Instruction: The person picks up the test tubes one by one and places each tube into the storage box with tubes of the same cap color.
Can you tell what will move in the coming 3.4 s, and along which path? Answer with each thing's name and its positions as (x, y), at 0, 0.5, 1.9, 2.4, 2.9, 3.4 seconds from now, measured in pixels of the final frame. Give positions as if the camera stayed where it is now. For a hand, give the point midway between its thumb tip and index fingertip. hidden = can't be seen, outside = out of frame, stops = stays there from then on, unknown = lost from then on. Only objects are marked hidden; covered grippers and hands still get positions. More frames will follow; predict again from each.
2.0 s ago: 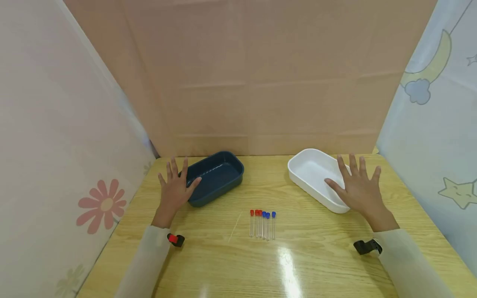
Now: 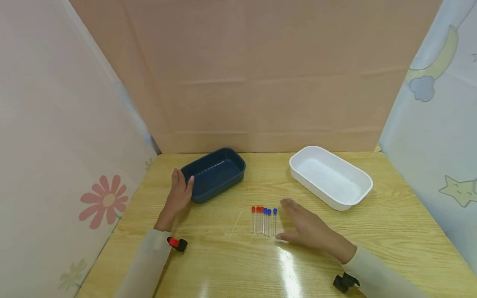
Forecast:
blue-capped clear test tube: (275, 222) (275, 222) (275, 221) (276, 212) (264, 194) (245, 178)
right hand: (284, 220) (282, 221) (279, 222) (280, 212) (268, 193) (248, 177)

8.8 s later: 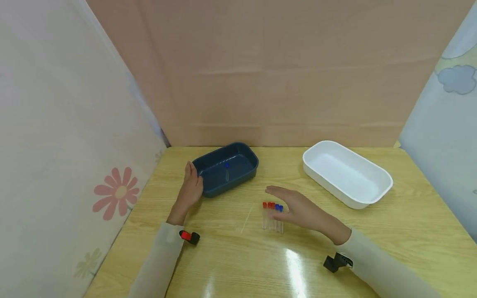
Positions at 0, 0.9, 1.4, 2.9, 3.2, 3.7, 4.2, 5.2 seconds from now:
blue-capped clear test tube: (281, 221) (281, 221) (281, 221) (282, 220) (282, 217) (280, 207) (269, 201) (250, 183)
right hand: (271, 204) (285, 219) (285, 221) (286, 221) (285, 218) (284, 209) (273, 200) (253, 183)

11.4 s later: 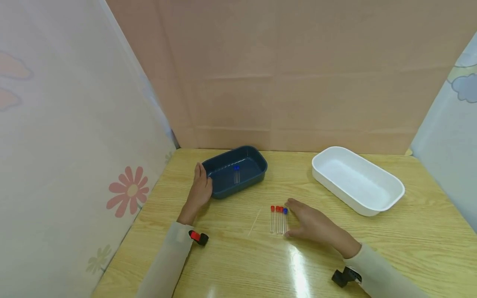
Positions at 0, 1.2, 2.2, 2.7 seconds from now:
blue-capped clear test tube: (285, 222) (286, 221) (274, 190) (258, 174)
right hand: (290, 221) (289, 222) (277, 189) (261, 173)

